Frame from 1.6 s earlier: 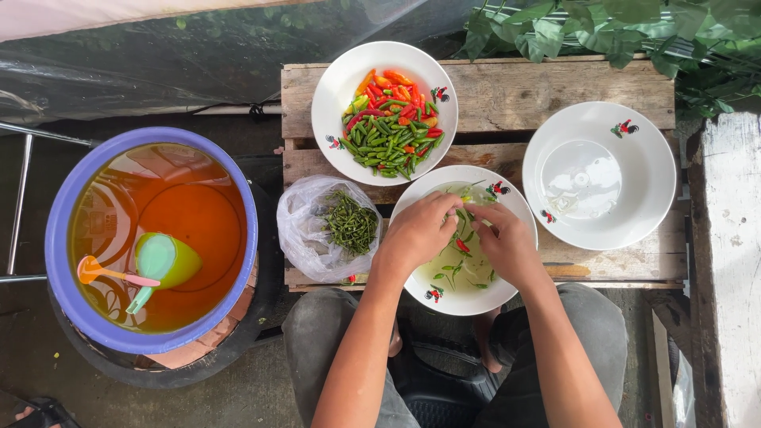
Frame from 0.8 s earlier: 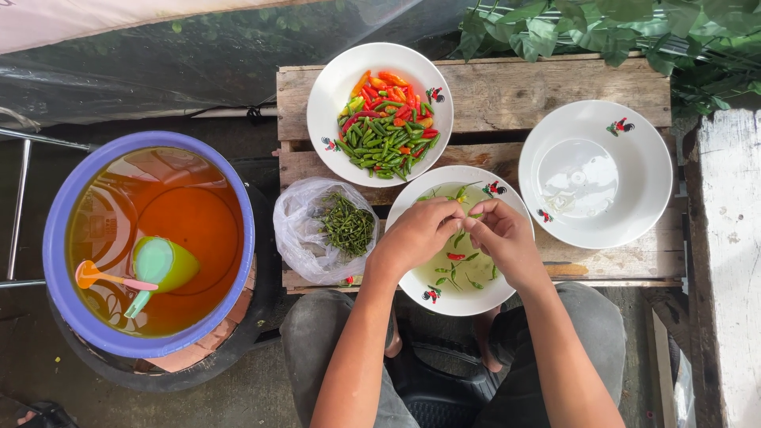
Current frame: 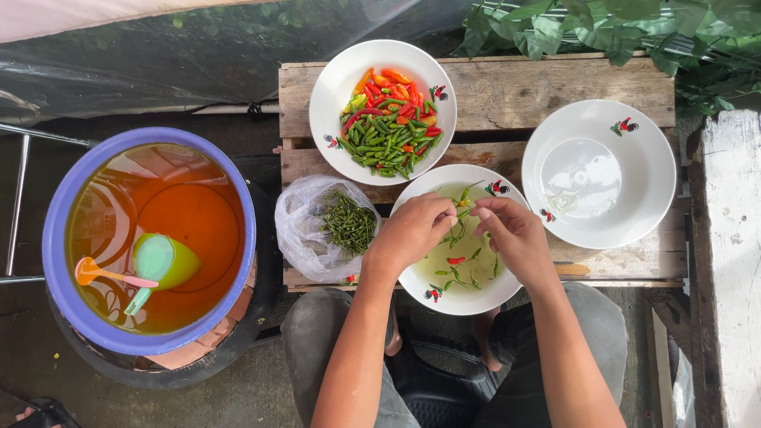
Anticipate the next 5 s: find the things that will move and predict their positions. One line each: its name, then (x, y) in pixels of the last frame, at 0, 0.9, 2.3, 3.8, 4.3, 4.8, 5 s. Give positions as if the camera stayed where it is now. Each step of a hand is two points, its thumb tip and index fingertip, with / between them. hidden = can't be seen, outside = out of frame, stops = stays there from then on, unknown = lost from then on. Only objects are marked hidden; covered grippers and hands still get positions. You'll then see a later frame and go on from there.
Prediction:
small green chili pepper: (464, 209) (463, 216) (466, 218) (465, 217) (467, 216) (474, 216) (480, 214)
left hand: (451, 219)/(444, 226) (458, 212)/(451, 226) (461, 215)/(460, 227) (458, 211)/(455, 222) (459, 209)/(456, 223) (468, 215)/(471, 223) (470, 214)/(476, 218)
right hand: (481, 211)/(477, 205) (469, 220)/(469, 217) (471, 219)/(469, 218) (468, 223)/(474, 217) (470, 225)/(474, 219) (481, 220)/(479, 216) (487, 219)/(484, 214)

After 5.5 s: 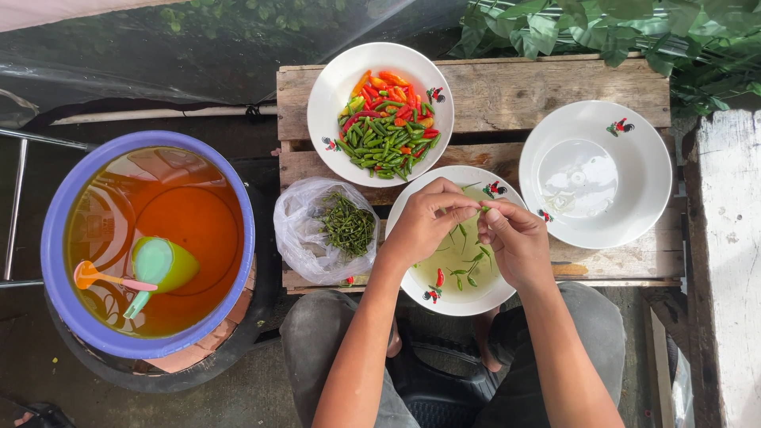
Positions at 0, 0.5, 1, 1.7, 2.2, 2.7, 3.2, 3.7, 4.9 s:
small green chili pepper: (483, 209) (487, 215) (457, 217) (395, 156) hidden hidden hidden hidden hidden
left hand: (474, 209)/(478, 206) (479, 215)/(485, 212) (447, 223)/(450, 221) (333, 243)/(329, 230) (325, 229)/(338, 213) (394, 244)/(396, 222) (444, 219)/(440, 203) (435, 218)/(434, 235) (446, 210)/(455, 207)
right hand: (488, 213)/(483, 205) (491, 220)/(490, 210) (466, 221)/(467, 214) (397, 158)/(398, 152) (415, 171)/(414, 160) (449, 233)/(450, 208) (446, 231)/(452, 202) (463, 247)/(461, 234) (458, 228)/(461, 214)

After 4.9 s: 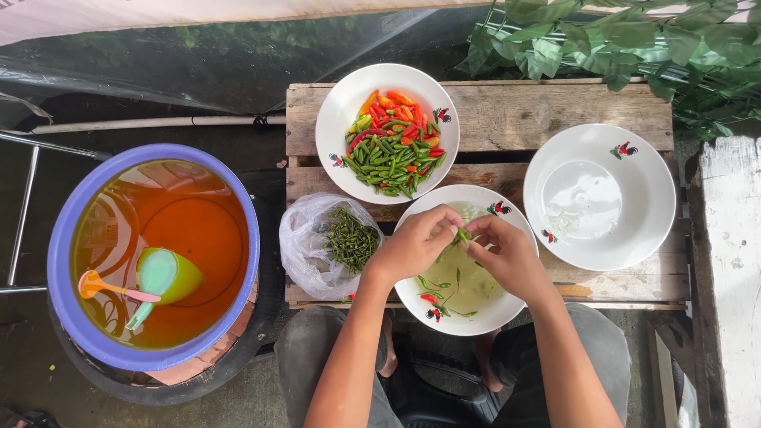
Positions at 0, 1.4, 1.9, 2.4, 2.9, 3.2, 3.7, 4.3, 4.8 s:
slender green chili pepper: (463, 235) (465, 228) (466, 228) (461, 226) (463, 222) (464, 219) (466, 221) (464, 224) (462, 214)
left hand: (451, 228)/(460, 226) (456, 229)/(454, 238) (451, 227)/(455, 232) (453, 230)/(455, 231) (452, 223)/(451, 231) (450, 220)/(452, 224) (454, 218)/(460, 219) (455, 221)/(457, 225) (450, 210)/(454, 212)
right hand: (462, 247)/(465, 233) (471, 234)/(469, 231) (480, 227)/(476, 221) (465, 229)/(463, 224) (470, 230)/(471, 223) (483, 222)/(482, 222) (483, 223)/(477, 217) (468, 230)/(470, 223) (477, 227)/(480, 221)

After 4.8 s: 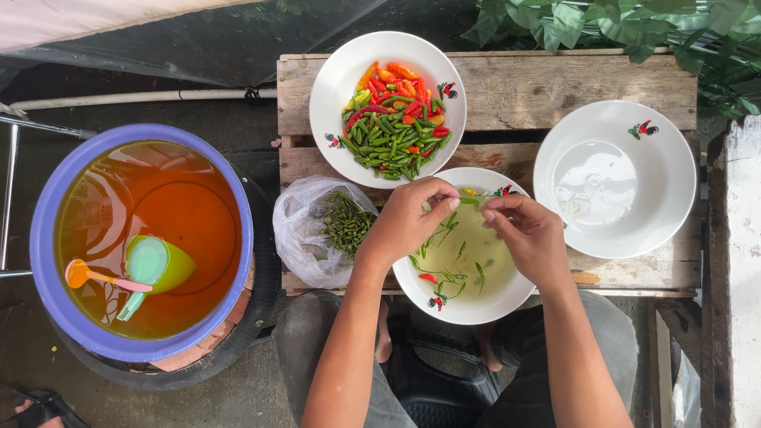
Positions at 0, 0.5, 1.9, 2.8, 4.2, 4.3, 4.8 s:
left hand: (457, 198)/(461, 200) (464, 211)/(470, 208) (463, 215)/(469, 212) (461, 211)/(461, 214) (465, 216)/(469, 225) (466, 216)/(470, 225) (470, 208)/(476, 213)

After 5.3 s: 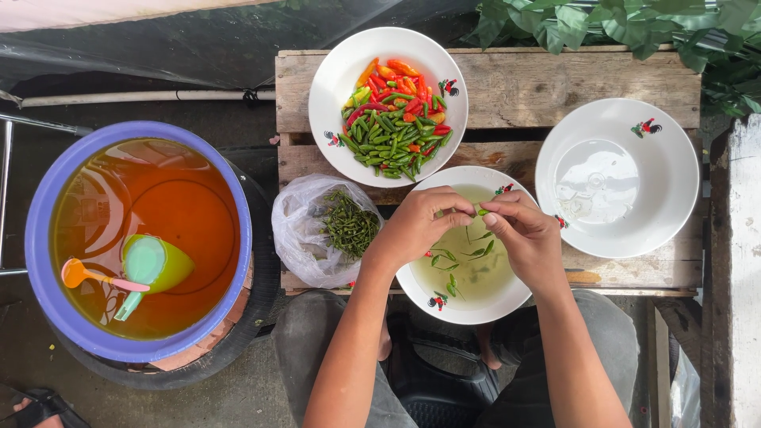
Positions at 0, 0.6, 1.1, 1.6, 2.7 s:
slender green chili pepper: (483, 213) (487, 213) (484, 218) (419, 222) hidden
left hand: (474, 216)/(480, 213) (479, 216)/(481, 211) (480, 224)/(480, 213) (375, 243)/(374, 225) (363, 250)/(379, 231)
right hand: (485, 214)/(483, 203) (488, 218)/(489, 212) (484, 222)/(485, 217) (422, 230)/(423, 222) (433, 168)/(430, 155)

